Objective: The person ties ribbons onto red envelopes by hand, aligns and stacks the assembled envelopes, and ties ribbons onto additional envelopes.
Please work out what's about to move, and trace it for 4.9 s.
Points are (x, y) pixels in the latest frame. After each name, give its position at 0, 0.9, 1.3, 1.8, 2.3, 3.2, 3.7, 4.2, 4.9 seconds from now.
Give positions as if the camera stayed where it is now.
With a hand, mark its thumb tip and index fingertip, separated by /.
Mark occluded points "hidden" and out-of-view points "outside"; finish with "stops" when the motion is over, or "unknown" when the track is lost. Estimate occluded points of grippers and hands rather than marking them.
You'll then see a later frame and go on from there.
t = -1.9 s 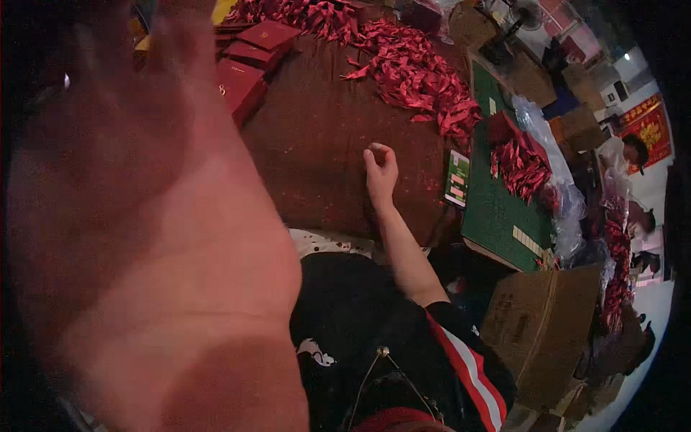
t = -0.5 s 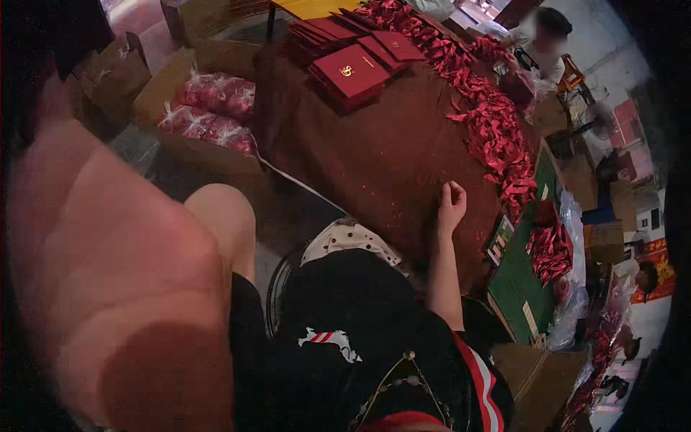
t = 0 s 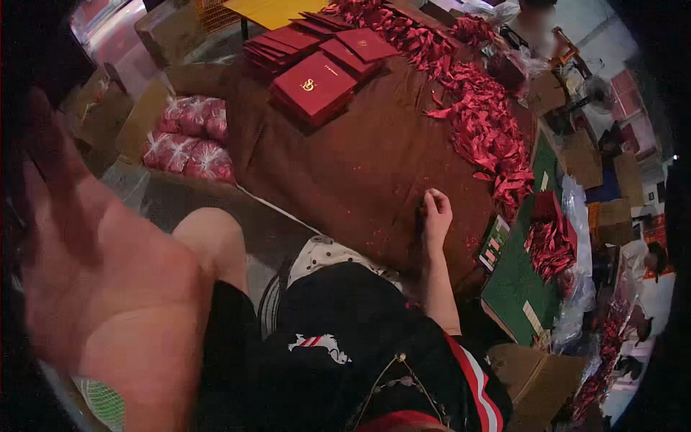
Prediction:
stack of red envelopes: (313, 89) (316, 97) (385, 130) (414, 125) (404, 131) stops
red envelope with gold logo: hidden hidden hidden hidden hidden hidden hidden (423, 118) (446, 185)
red satin ribbon: hidden hidden hidden hidden hidden (491, 160) (485, 158) (529, 233) (479, 222)
right hand: (427, 193)/(429, 189) (339, 91)/(350, 96) (405, 123)/(412, 120) (448, 118)/(451, 109) (447, 143)/(446, 140) (494, 167)/(495, 160) (489, 163)/(491, 154) (543, 231)/(542, 211) (495, 198)/(490, 192)

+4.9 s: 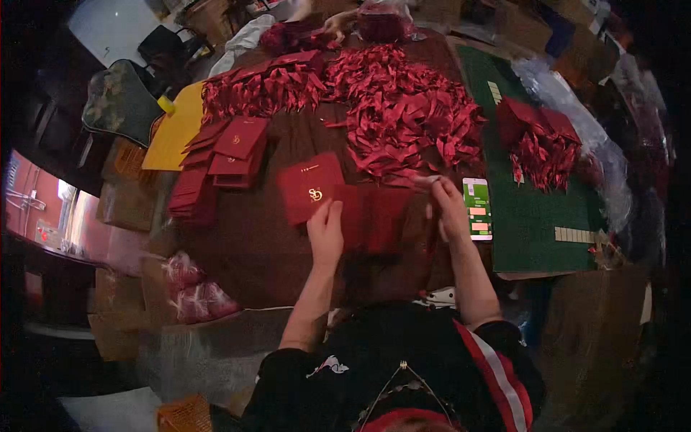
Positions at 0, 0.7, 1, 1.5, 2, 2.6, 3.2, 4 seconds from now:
red envelope with gold logo: (370, 217) (405, 221) (402, 226) (404, 230) (409, 228) (409, 227) (415, 216) (414, 210)
red satin ribbon: (431, 221) (432, 257) (417, 234) (394, 215) (392, 215) (418, 243) (409, 224) (402, 211)
left hand: (337, 203)/(342, 204) (385, 213)/(374, 206) (386, 217)/(377, 209) (387, 222)/(379, 211) (386, 233)/(386, 212) (370, 222)/(367, 219) (395, 240)/(382, 217) (390, 235)/(378, 222)
right hand: (430, 185)/(422, 183) (428, 196)/(428, 188) (404, 212)/(406, 206) (391, 220)/(394, 213) (397, 217)/(403, 208) (400, 223)/(408, 194) (422, 226)/(417, 209) (402, 231)/(403, 223)

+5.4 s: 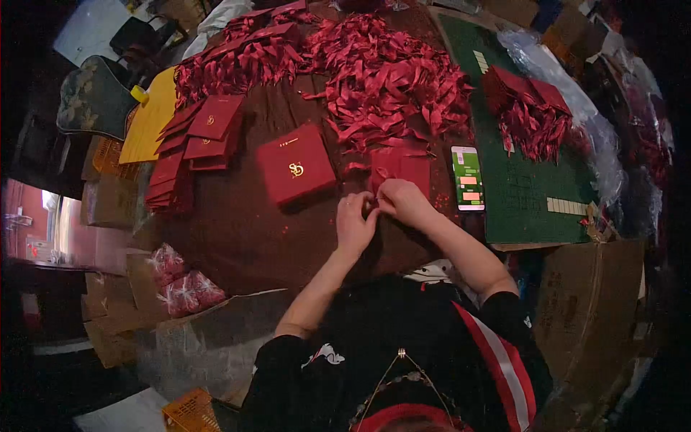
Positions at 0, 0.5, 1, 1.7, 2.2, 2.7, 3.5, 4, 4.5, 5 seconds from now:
red envelope with gold logo: (399, 180) (398, 187) (399, 192) (400, 194) (398, 195) (389, 220) (396, 211) (383, 213) stops
red satin ribbon: (379, 176) (379, 178) (387, 179) (367, 207) (327, 227) stops
red satin ribbon: hidden hidden hidden (398, 150) (394, 150) (407, 144) (408, 174) (392, 210) (424, 215) (428, 211)
left hand: (376, 210)/(370, 199) (365, 205)/(364, 195) (365, 209)/(365, 205) (327, 222)/(331, 215) (377, 238)/(382, 209) (355, 205)/(351, 189) (385, 207)/(374, 186) (368, 216)/(348, 201) (365, 215)/(351, 196) (370, 217)/(356, 196)
right hand: (379, 204)/(383, 196) (380, 205)/(380, 200) (384, 211)/(391, 182) (388, 203)/(395, 178) (411, 165)/(415, 152) (432, 156)/(435, 151) (443, 182)/(441, 173) (377, 205)/(374, 195) (367, 204)/(367, 197) (367, 205)/(369, 195)

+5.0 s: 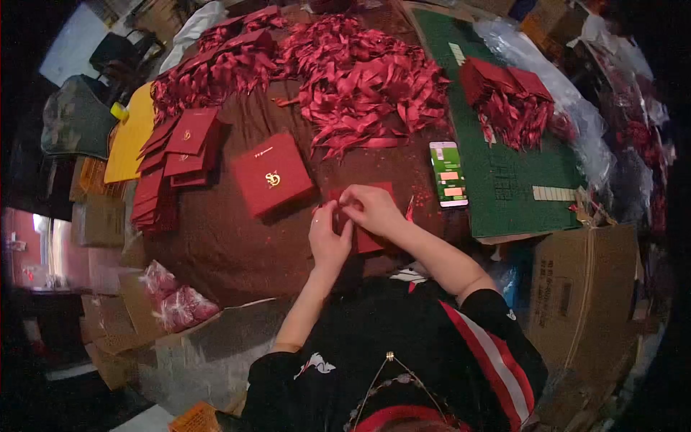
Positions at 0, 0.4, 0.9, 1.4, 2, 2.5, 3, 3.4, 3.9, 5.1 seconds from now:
red envelope with gold logo: (365, 218) (369, 220) (374, 217) (368, 212) (369, 204) (369, 201) (366, 202) (367, 202) (373, 203) (521, 180)
red satin ribbon: (408, 212) (411, 205) (357, 203) (325, 195) (364, 198) (341, 190) (336, 190) (333, 192) (326, 196) (493, 172)
left hand: (350, 221)/(334, 202) (352, 221)/(337, 200) (341, 211)/(338, 205) (307, 223)/(292, 214) (358, 227)/(336, 206) (355, 227)/(334, 213) (350, 229)/(336, 216) (347, 231)/(341, 216) (342, 225)/(344, 218) (283, 203)/(272, 180)
right hand: (346, 209)/(347, 199) (347, 207)/(348, 195) (359, 212)/(358, 189) (350, 195)/(355, 176) (421, 230)/(409, 228) (370, 223)/(367, 213) (352, 221)/(351, 215) (349, 220)/(349, 212) (359, 220)/(365, 202) (511, 196)/(517, 176)

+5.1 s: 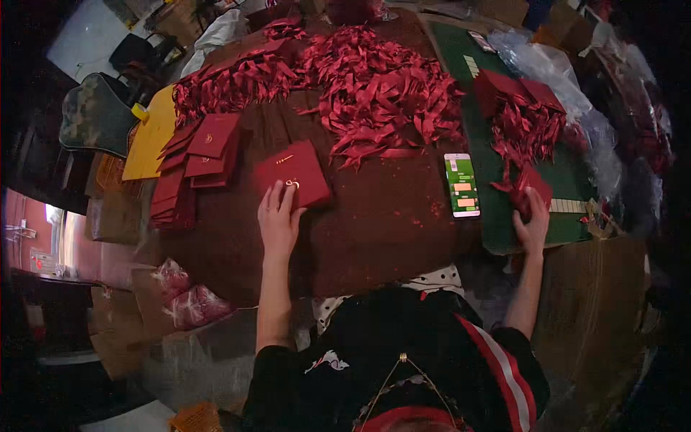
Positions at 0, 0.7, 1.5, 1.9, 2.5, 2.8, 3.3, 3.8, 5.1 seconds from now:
red envelope with gold logo: (292, 175) (284, 177) (372, 211) (375, 212) (376, 219) (381, 221) (384, 223) (382, 220) (392, 213)
red satin ribbon: hidden (384, 155) (419, 246) (414, 264) (365, 201) (361, 204) (362, 206) (361, 206) (385, 205)
left hand: (301, 208)/(291, 186) (282, 212)/(280, 199) (334, 227)/(339, 209) (357, 220)/(340, 200) (362, 226)/(347, 199) (365, 229)/(351, 199) (363, 222)/(357, 203) (367, 226)/(357, 205) (352, 213)/(350, 211)
right hand: (522, 207)/(528, 187) (362, 175)/(360, 170) (394, 197)/(393, 193) (375, 220)/(375, 216) (369, 203)/(371, 196) (366, 209)/(367, 203) (367, 209)/(371, 204) (365, 208)/(368, 205) (387, 204)/(388, 180)

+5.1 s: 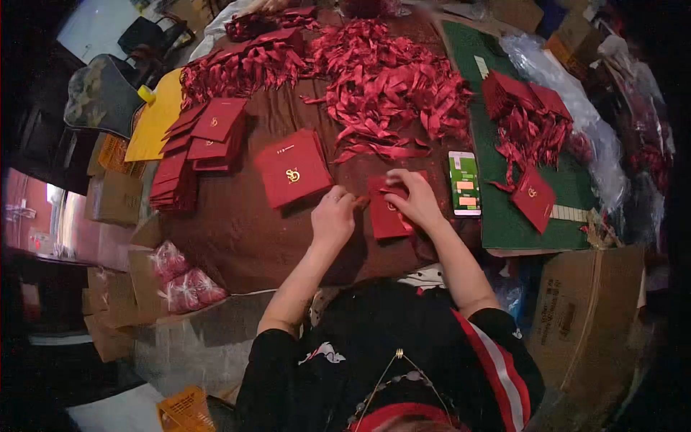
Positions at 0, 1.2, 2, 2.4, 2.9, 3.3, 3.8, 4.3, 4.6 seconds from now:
red envelope with gold logo: (393, 206) (399, 194) (392, 192) (393, 192) (388, 195) (383, 197) (380, 216) (355, 236) (374, 225)
red satin ribbon: (387, 198) (373, 178) (359, 184) (357, 184) (361, 189) (342, 214) (314, 224) hidden hidden
red satin ribbon: hidden hidden hidden hidden hidden hidden hidden (344, 137) (379, 124)
left hand: (353, 203)/(351, 201) (377, 216)/(360, 195) (374, 219)/(363, 197) (372, 221)/(364, 197) (365, 218)/(364, 212) (320, 236)/(316, 235) (351, 241)/(357, 221) (327, 229)/(322, 218) (349, 210)/(337, 196)
right hand: (389, 197)/(391, 173) (395, 211)/(395, 205) (374, 208)/(376, 202) (372, 206)/(375, 200) (383, 216)/(385, 203) (383, 212)/(387, 192) (382, 244)/(377, 227) (347, 151)/(348, 143) (371, 94)/(371, 90)

